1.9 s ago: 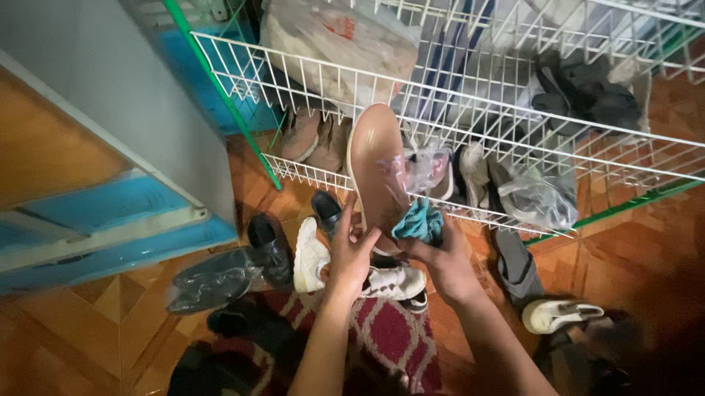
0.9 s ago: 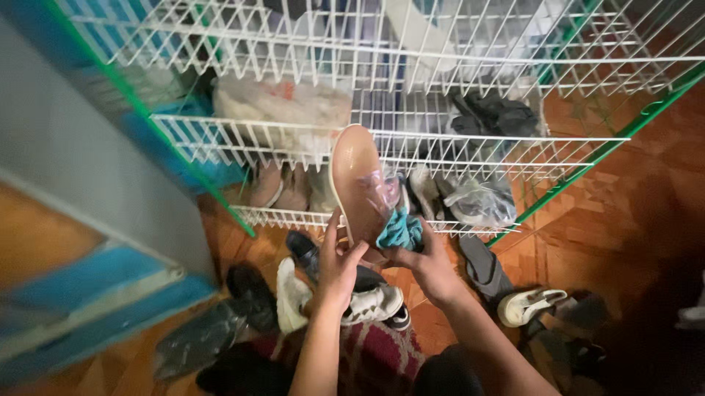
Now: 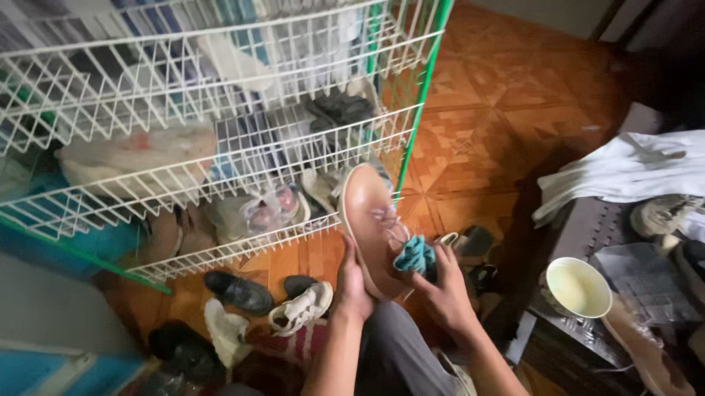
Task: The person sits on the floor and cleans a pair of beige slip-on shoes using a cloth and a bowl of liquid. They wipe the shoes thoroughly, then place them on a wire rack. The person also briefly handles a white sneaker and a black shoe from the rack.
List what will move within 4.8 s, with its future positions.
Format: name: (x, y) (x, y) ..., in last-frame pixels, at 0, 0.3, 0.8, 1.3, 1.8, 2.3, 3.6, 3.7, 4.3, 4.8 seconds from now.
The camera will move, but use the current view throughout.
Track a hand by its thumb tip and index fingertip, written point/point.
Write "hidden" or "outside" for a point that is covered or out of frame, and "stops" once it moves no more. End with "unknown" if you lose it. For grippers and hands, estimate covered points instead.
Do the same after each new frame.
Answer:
beige shoe with lilac laces: (372, 229) (388, 237) (387, 245) (436, 231) (542, 288) (530, 290) (596, 299) (602, 302) (604, 285) (560, 236)
beige shoe with lilac laces: (644, 350) (644, 350) (644, 350) (644, 350) (644, 350) (644, 350) (646, 332) (641, 333) outside (656, 251)
teal cloth: (415, 256) (442, 254) (430, 287) (467, 308) (587, 332) (585, 353) (681, 296) stops
left hand: (345, 233)/(382, 223) (359, 244)/(396, 236) (361, 252)/(388, 245) (414, 231)/(429, 224) (554, 302)/(528, 302) (554, 314)/(503, 300) (606, 319)/(578, 303) (613, 323)/(583, 305) (614, 306)/(589, 295) (583, 264)/(537, 239)
right hand: (412, 273)/(424, 243) (434, 267)/(456, 238) (435, 298)/(425, 279) (473, 321)/(478, 309) (568, 331)/(573, 320) (578, 352)/(571, 344) (649, 367)/(655, 355) (646, 363)/(645, 356) outside (627, 282)/(639, 268)

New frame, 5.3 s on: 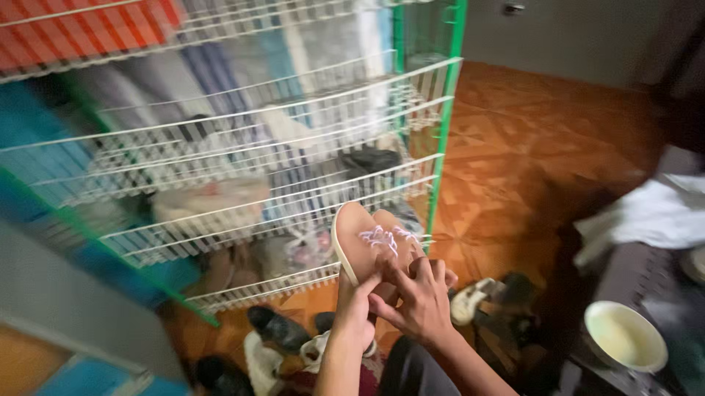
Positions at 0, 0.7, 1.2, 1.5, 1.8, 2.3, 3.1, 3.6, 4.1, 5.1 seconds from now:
beige shoe with lilac laces: (361, 247) (273, 282) (239, 244) (241, 249) (243, 263) (289, 214) (316, 114) (332, 90) (370, 102) (366, 115)
beige shoe with lilac laces: (401, 242) (299, 257) (259, 209) (256, 214) (262, 228) (314, 182) (338, 87) (354, 73) (385, 78) (392, 99)
left hand: (380, 267)/(369, 249) (240, 299)/(280, 270) (198, 267)/(246, 227) (191, 280)/(237, 240) (203, 286)/(240, 248) (247, 233)/(289, 197) (288, 121)/(316, 100) (308, 107)/(300, 99) (307, 122)/(308, 125) (306, 121)/(308, 126)
right hand: (371, 299)/(384, 257) (300, 336)/(287, 294) (262, 299)/(281, 270) (273, 331)/(266, 284) (274, 333)/(267, 293) (322, 271)/(325, 242) (336, 126)/(343, 105) (345, 102)/(350, 90) (378, 98)/(386, 97) (380, 131)/(378, 135)

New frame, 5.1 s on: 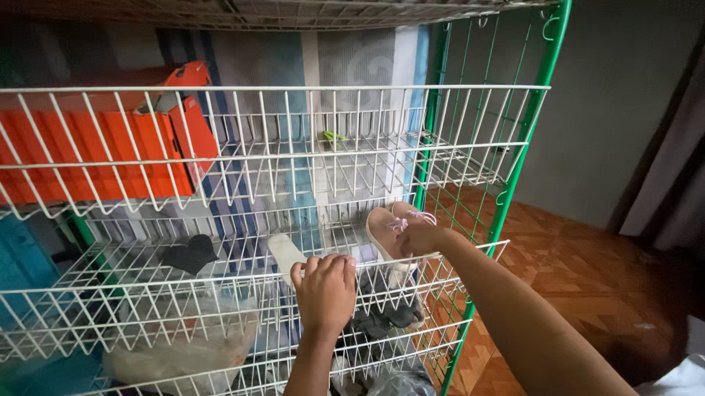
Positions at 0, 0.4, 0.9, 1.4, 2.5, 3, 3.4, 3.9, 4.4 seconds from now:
left hand: (352, 260)/(347, 261) (350, 260)/(344, 261) (358, 281)/(343, 247) outside/(360, 389) (250, 288)/(248, 261) (240, 289)/(243, 258) (240, 288)/(241, 262) (241, 285)/(243, 264) (239, 288)/(242, 268)
right hand: (406, 255)/(403, 259) (401, 235)/(404, 243) (454, 251)/(450, 244) outside/(444, 386) (310, 254)/(312, 253) (305, 284)/(310, 285) (302, 285)/(306, 286) stops

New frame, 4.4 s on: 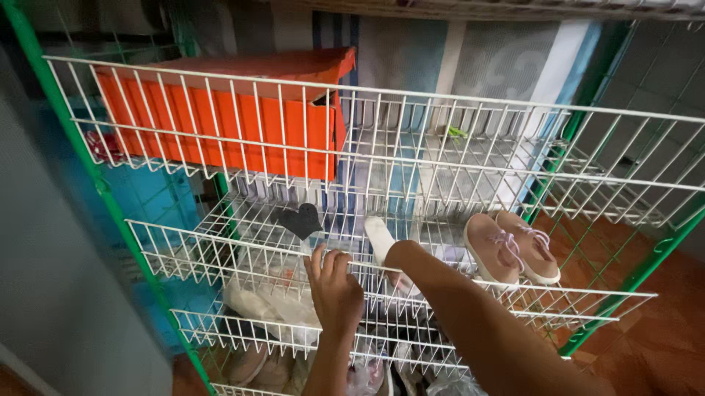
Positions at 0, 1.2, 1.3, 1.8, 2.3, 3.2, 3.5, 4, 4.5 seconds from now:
white insole: (383, 244) (274, 228) (272, 220) (255, 222) (261, 224) (248, 223) (236, 219) (252, 219) (281, 222)
black shoe pads: (300, 221) (300, 221) (300, 221) (300, 221) (299, 224) (299, 219) (300, 219) (307, 229) (342, 242)
left hand: (343, 279)/(349, 261) (256, 241)/(254, 228) (249, 238)/(249, 225) (252, 234)/(249, 228) (250, 230)/(252, 229) (251, 227)/(255, 231) (243, 227)/(248, 230) (244, 227)/(246, 228) (258, 236)/(258, 225)
right hand: (391, 281)/(390, 281) (369, 245)/(371, 232) (347, 246)/(348, 240) (319, 257)/(311, 243) (312, 249)/(305, 233) (302, 230)/(301, 230) (304, 237)/(305, 221) (326, 233)/(320, 222) (373, 240)/(361, 222)

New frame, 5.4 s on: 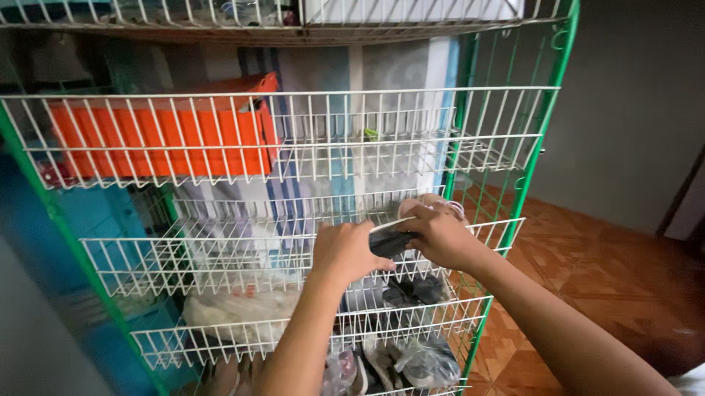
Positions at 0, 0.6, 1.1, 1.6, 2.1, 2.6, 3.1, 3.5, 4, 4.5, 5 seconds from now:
white insole: (386, 227) (400, 152) (419, 111) (426, 113) (421, 100) (419, 103) (422, 113) (426, 117) (424, 104) (459, 236) (490, 334)
black shoe pads: (389, 241) (403, 156) (395, 118) (398, 119) (395, 109) (395, 110) (397, 118) (398, 127) (404, 122) (466, 265) (500, 354)
lime green clothespin: (371, 134) (371, 134) (371, 134) (371, 134) (371, 134) (371, 134) (373, 139) (380, 109) (458, 53) (503, 258) (563, 369)
left hand: (392, 271)/(369, 242) (389, 180)/(384, 158) (380, 137)/(376, 127) (385, 141)/(380, 131) (383, 135)/(377, 128) (396, 124)/(377, 130) (400, 130)/(377, 137) (386, 143)/(378, 136) (387, 131)/(383, 115) (478, 271)/(462, 252) (504, 364)/(475, 329)
right hand: (413, 245)/(399, 229) (418, 166)/(420, 136) (392, 124)/(391, 129) (396, 163)/(388, 155) (381, 152)/(374, 140) (370, 163)/(369, 152) (378, 154)/(368, 145) (392, 117)/(388, 117) (460, 75)/(467, 68) (517, 264)/(508, 244) (570, 388)/(564, 362)

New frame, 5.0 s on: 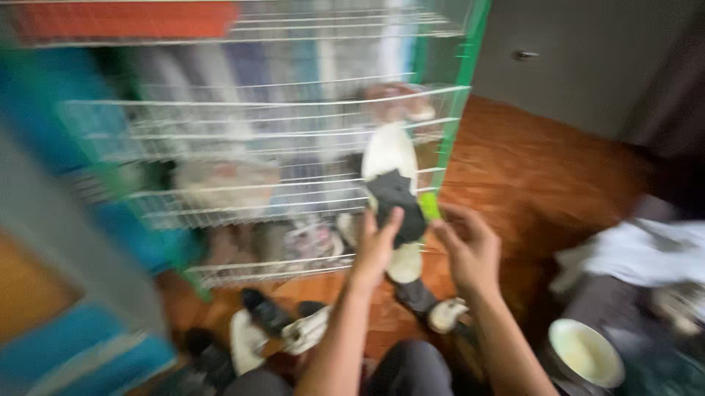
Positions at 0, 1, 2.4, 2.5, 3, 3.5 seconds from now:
white insole: (392, 192) (321, 211) outside outside outside outside
black shoe pads: (395, 205) (325, 230) outside outside outside outside
lime green clothespin: (430, 207) (343, 238) outside outside outside outside
left hand: (397, 212)/(388, 194) (340, 245)/(333, 236) outside outside outside (555, 359)/(558, 362)
right hand: (436, 223)/(439, 208) (353, 254)/(350, 238) outside outside outside outside

